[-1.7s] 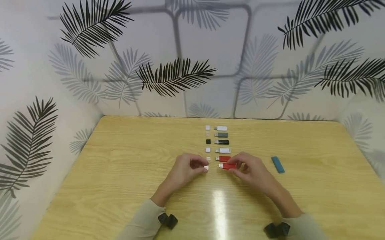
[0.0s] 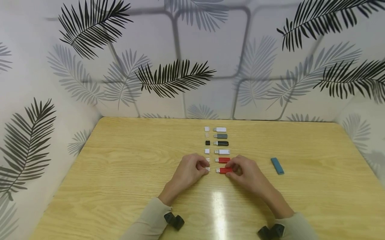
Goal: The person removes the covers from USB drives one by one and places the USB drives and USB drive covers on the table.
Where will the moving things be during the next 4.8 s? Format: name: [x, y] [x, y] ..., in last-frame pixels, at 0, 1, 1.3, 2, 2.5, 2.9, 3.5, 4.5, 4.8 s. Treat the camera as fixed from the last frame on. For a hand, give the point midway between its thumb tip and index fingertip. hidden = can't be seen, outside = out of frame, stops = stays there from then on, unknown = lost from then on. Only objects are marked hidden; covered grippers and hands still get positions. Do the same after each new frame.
blue USB drive: [278, 167] [278, 167] [278, 167] [278, 167] [278, 167] [277, 167] [276, 167] [264, 170] [261, 172]
blue USB cap: [274, 160] [274, 160] [274, 160] [274, 160] [274, 160] [273, 161] [271, 161] [257, 166] [253, 167]
left hand: [209, 165] [207, 162] [208, 161] [212, 158] [218, 160] [222, 161] [233, 162] [247, 164] [249, 164]
right hand: [224, 167] [227, 165] [230, 163] [248, 160] [262, 161] [266, 162] [271, 165] [262, 168] [259, 169]

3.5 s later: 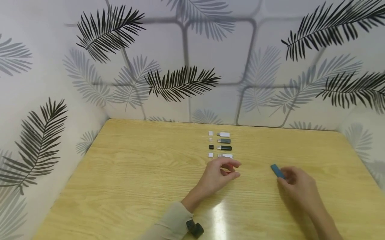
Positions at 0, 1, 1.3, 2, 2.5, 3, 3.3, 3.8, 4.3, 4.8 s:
blue USB drive: [279, 173] [267, 175] [264, 176] [261, 178] [254, 180] [248, 175] [244, 172] [235, 179] [229, 186] [239, 183]
blue USB cap: [274, 167] [260, 170] [256, 171] [252, 174] [246, 176] [239, 172] [234, 169] [226, 177] [220, 185] [203, 177]
left hand: [237, 166] [250, 169] [253, 168] [250, 170] [246, 173] [240, 170] [236, 168] [229, 175] [222, 181] [209, 174]
right hand: [274, 171] [264, 173] [262, 174] [258, 176] [251, 177] [246, 172] [242, 170] [234, 177] [229, 182] [237, 180]

